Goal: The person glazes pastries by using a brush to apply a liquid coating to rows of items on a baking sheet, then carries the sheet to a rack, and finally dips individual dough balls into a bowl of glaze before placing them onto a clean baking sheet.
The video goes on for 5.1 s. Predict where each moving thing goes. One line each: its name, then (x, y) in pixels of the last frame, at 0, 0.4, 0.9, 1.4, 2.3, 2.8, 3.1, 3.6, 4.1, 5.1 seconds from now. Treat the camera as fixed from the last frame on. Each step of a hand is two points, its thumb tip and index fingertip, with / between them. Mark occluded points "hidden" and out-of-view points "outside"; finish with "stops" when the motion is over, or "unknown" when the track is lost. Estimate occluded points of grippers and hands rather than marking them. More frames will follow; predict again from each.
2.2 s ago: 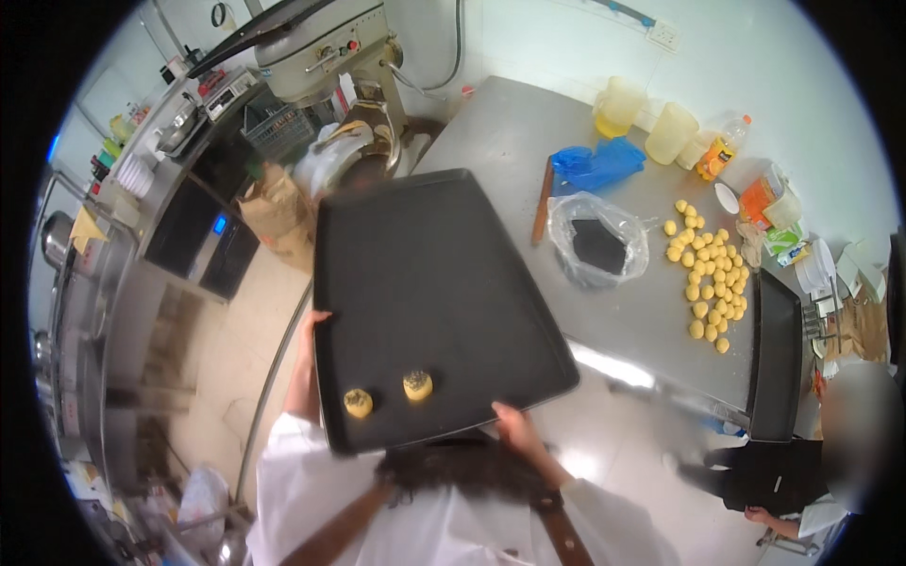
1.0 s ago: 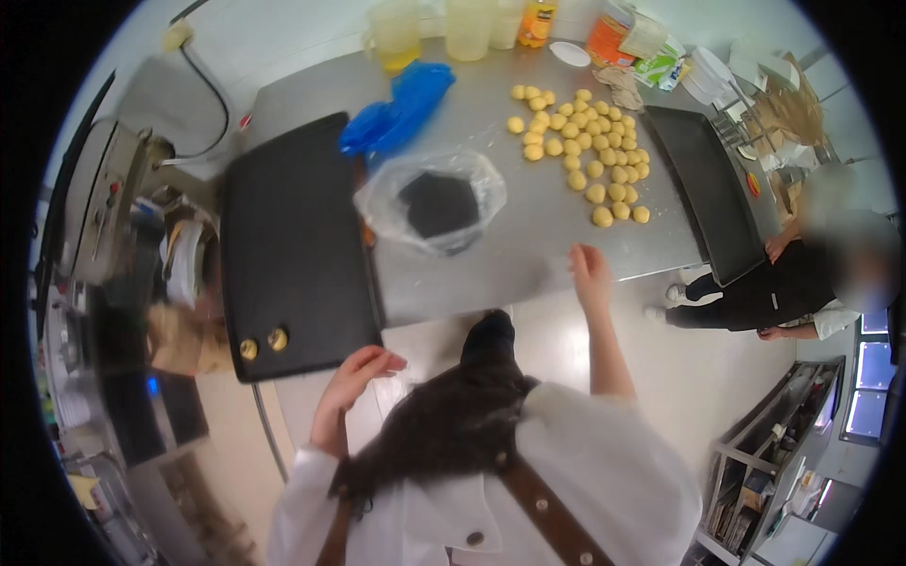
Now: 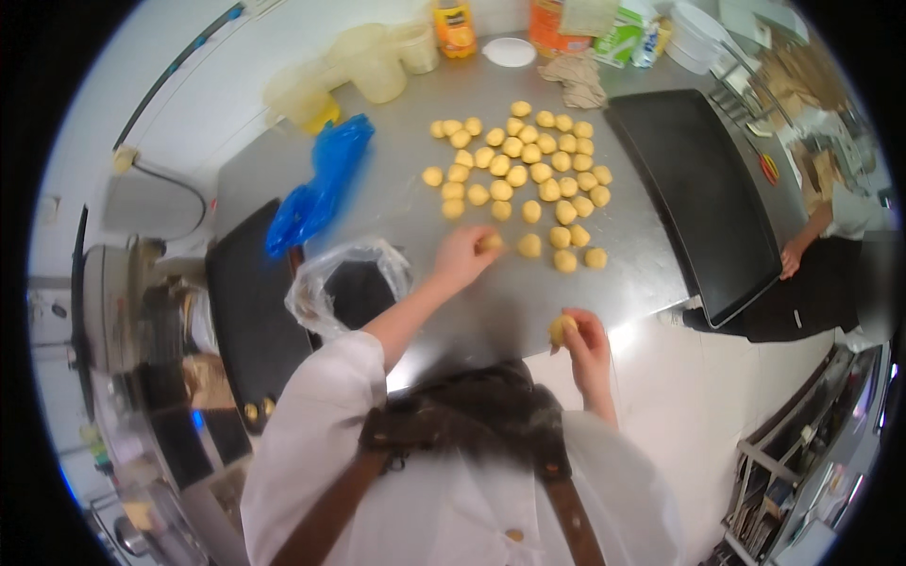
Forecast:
yellow dough ball: (561, 330) (429, 310) (383, 316) (376, 309) (318, 391) (310, 395) stops
yellow dough ball: (490, 243) (354, 322) (325, 319) (314, 353) (303, 397) (296, 399) stops
yellow dough ball: (529, 245) (529, 245) (529, 245) (529, 245) (529, 245) (529, 245) (529, 245) (532, 246) (558, 320) (362, 296)
yellow dough ball: (453, 208) (453, 208) (453, 208) (453, 208) (453, 208) (453, 208) (453, 208) (453, 208) (457, 204) (349, 298)
left hand: (494, 249)/(492, 232) (333, 310)/(354, 298) (316, 320)/(325, 306) (361, 298)/(361, 297) (313, 400)/(297, 385) (308, 403)/(289, 381) (278, 389)/(264, 376) (381, 342)/(378, 326) (476, 212)/(443, 200) (358, 297)/(351, 285)
right hand: (565, 328)/(564, 315) (440, 294)/(423, 289) (383, 317)/(392, 298) (382, 316)/(378, 301) (325, 398)/(318, 379) (322, 399)/(311, 379) (438, 335)/(446, 326) (527, 256)/(539, 229) (557, 323)/(563, 306) (381, 299)/(374, 285)

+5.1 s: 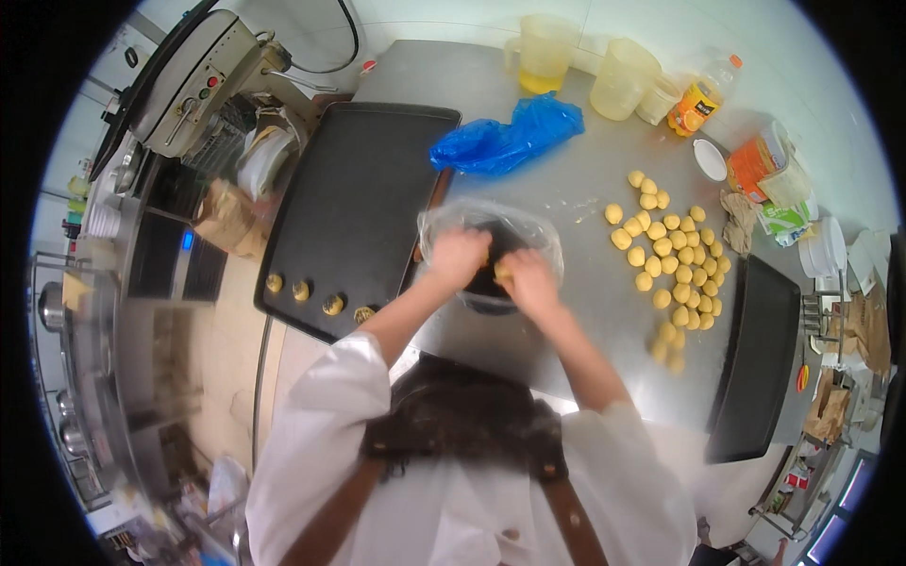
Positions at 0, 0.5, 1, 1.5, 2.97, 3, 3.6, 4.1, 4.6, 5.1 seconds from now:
yellow dough ball: (504, 267) (393, 274) (315, 250) (321, 253) hidden hidden (311, 253) stops
yellow dough ball: (483, 258) (342, 263) (304, 248) (308, 251) hidden hidden (288, 250) stops
yellow dough ball: (660, 351) (660, 351) (660, 351) (660, 351) (648, 445) (652, 450) (557, 298) (485, 280) (381, 280) (379, 274)
yellow dough ball: (675, 362) (675, 362) (675, 362) (675, 362) hidden hidden (472, 268) (396, 266) (336, 265) (358, 270)
left hand: (478, 259)/(481, 244) (344, 281)/(353, 236) (312, 259)/(303, 237) (309, 264)/(312, 243) (658, 359)/(673, 367) (651, 357)/(668, 366) (472, 267)/(484, 256) (481, 259)/(479, 254) (344, 276)/(351, 249) (361, 283)/(368, 259)
right hand: (504, 277)/(508, 262) (390, 291)/(404, 252) (314, 259)/(325, 244) (320, 266)/(325, 247) (635, 438)/(651, 440) (638, 443)/(654, 445) (558, 309)/(570, 285) (485, 288)/(493, 279) (378, 292)/(389, 270) (382, 286)/(386, 265)

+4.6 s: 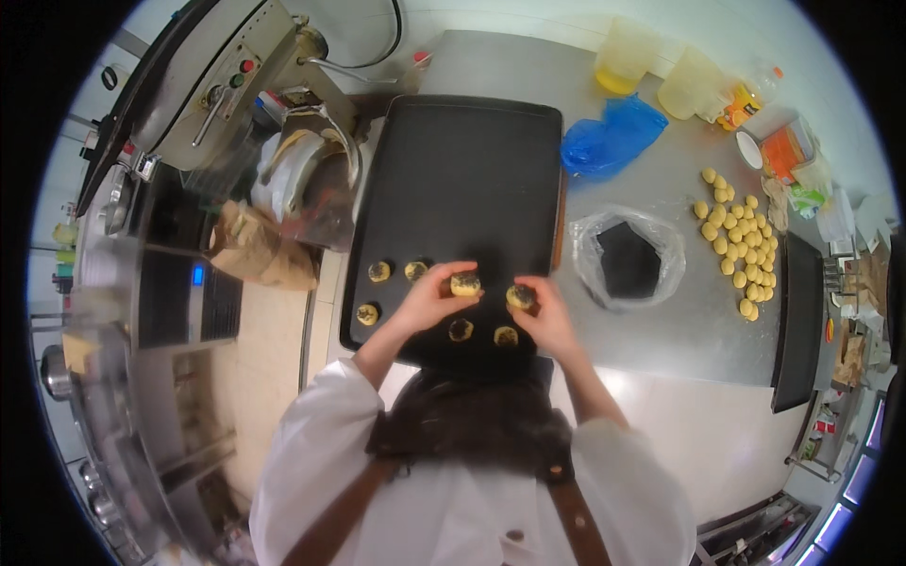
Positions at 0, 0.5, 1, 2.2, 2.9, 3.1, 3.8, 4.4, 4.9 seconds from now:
yellow dough ball: (520, 296) (502, 288) (510, 287) stops
yellow dough ball: (728, 267) (728, 267) (728, 267) (740, 353) (645, 270) (629, 277) (445, 244) (419, 231) (417, 229)
yellow dough ball: (701, 209) (701, 209) (701, 209) (685, 199) (615, 258) (564, 253) (399, 245) (391, 232) (382, 227)
left hand: (473, 297)/(475, 265) (471, 300)/(480, 272) (490, 267)/(476, 229) (678, 205)/(681, 188) (612, 272)/(615, 250) (602, 272)/(600, 258) (408, 254)/(403, 227) (392, 244)/(399, 222) (398, 233)/(385, 183)
right hand: (511, 308)/(520, 282) (501, 300)/(506, 277) (596, 290)/(613, 275) (734, 357)/(734, 346) (634, 279)/(645, 263) (620, 284)/(626, 275) (442, 255)/(450, 233) (424, 245)/(417, 221) (509, 239)/(527, 216)

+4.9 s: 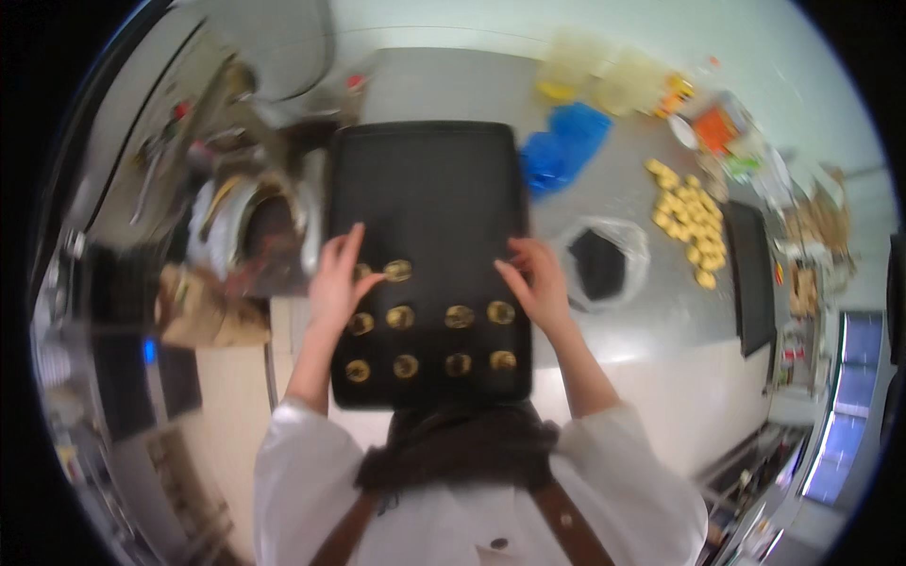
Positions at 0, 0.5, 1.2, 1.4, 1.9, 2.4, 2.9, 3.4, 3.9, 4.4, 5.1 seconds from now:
yellow dough ball: (704, 277) (700, 280) (709, 349) (721, 360) (695, 287) (620, 277) (612, 279) (498, 259) (493, 263) stops
yellow dough ball: (709, 282) (709, 282) (704, 267) (702, 263) (646, 281) (592, 259) (566, 270) (460, 262) stops
left hand: (378, 277)/(359, 227) (588, 286)/(588, 264) (702, 288)/(707, 289) (694, 287)/(698, 291) (639, 278)/(634, 266) (589, 268)/(585, 255) (562, 278)/(554, 245) (465, 277)/(454, 250) (460, 281)/(459, 257) (454, 281)/(460, 257) (572, 270)/(570, 249)
right hand: (501, 269)/(515, 244) (689, 283)/(699, 280) (708, 356)/(700, 344) (719, 368)/(712, 354) (699, 292)/(677, 277) (608, 286)/(614, 271) (606, 287)/(601, 264) (484, 269)/(498, 246) (487, 278)/(490, 255) (494, 279)/(492, 254) (650, 282)/(655, 277)

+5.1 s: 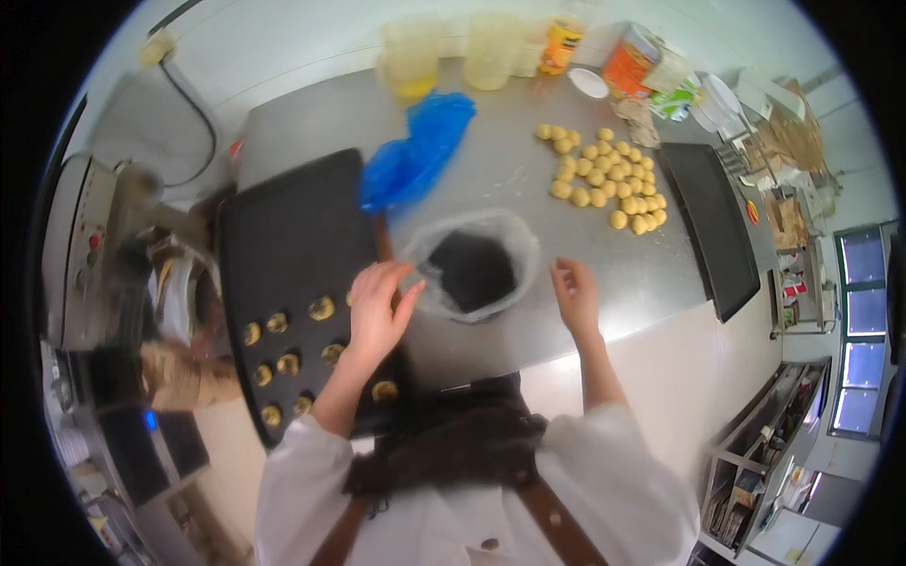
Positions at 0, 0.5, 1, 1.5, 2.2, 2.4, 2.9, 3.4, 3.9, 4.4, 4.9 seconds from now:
yellow dough ball: (619, 219) (609, 225) (659, 295) (648, 290) (525, 281) (497, 284) (475, 286) (287, 280) (275, 280) stops
yellow dough ball: (561, 188) (561, 188) (541, 195) (541, 213) (455, 267) (467, 267) (400, 282) (253, 298) (264, 292) (254, 292) (244, 291)
left hand: (417, 288)/(407, 266) (584, 258)/(580, 248) (550, 210)/(530, 190) (549, 221)/(539, 202) (455, 271)/(446, 253) (469, 280)/(458, 252) (398, 291)/(387, 248) (266, 306)/(252, 285) (269, 297)/(264, 275) (261, 282)/(231, 252) (445, 287)/(440, 275)
right hand: (552, 271)/(560, 262) (600, 234)/(604, 217) (647, 299)/(656, 287) (641, 296)/(646, 282) (530, 286)/(522, 267) (495, 291)/(501, 273) (476, 295)/(475, 269) (286, 289)/(290, 267) (283, 290)/(273, 273) (304, 283)/(306, 253) (578, 226)/(587, 211)

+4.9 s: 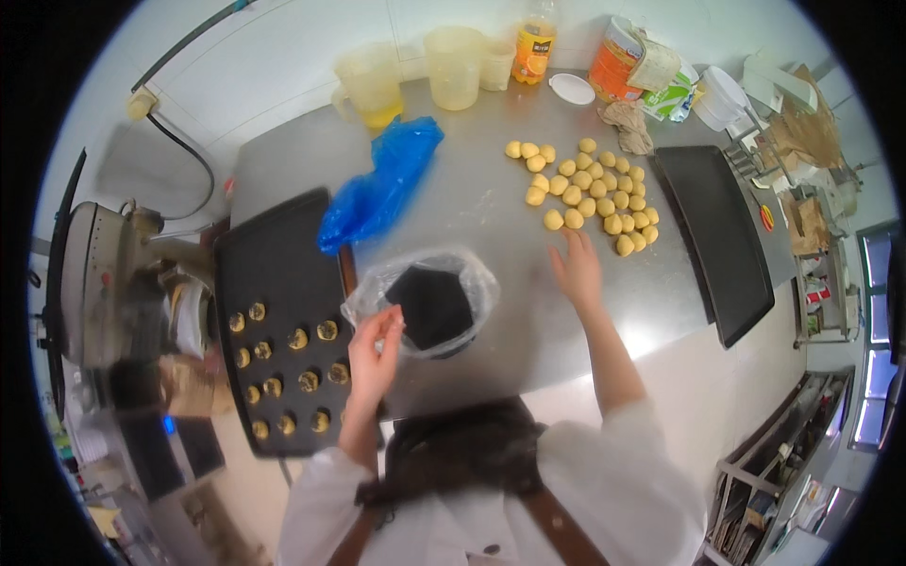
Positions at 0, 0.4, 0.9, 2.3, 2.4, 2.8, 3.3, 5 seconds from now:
yellow dough ball: (553, 219) (556, 236) (643, 334) (421, 322) (388, 323) (322, 285) (324, 289) (333, 284)
yellow dough ball: (535, 195) (535, 195) (522, 200) (363, 323) (332, 332) (292, 296) (307, 300) (312, 294)
yellow dough ball: (573, 218) (573, 218) (573, 218) (573, 218) (573, 218) (573, 218) (573, 218) (638, 312)
left hand: (396, 326)/(394, 313) (496, 273)/(488, 264) (533, 206)/(508, 192) (366, 333)/(359, 300) (341, 345)/(329, 301) (307, 302)/(291, 284) (313, 307)/(309, 286) (538, 204)/(535, 184)
right hand: (554, 251)/(564, 234) (549, 246)/(559, 226) (638, 336)/(638, 322) (429, 331)/(427, 304) (397, 335)/(390, 295) (322, 296)/(330, 268) (335, 299)/(323, 278) (640, 312)/(635, 302)

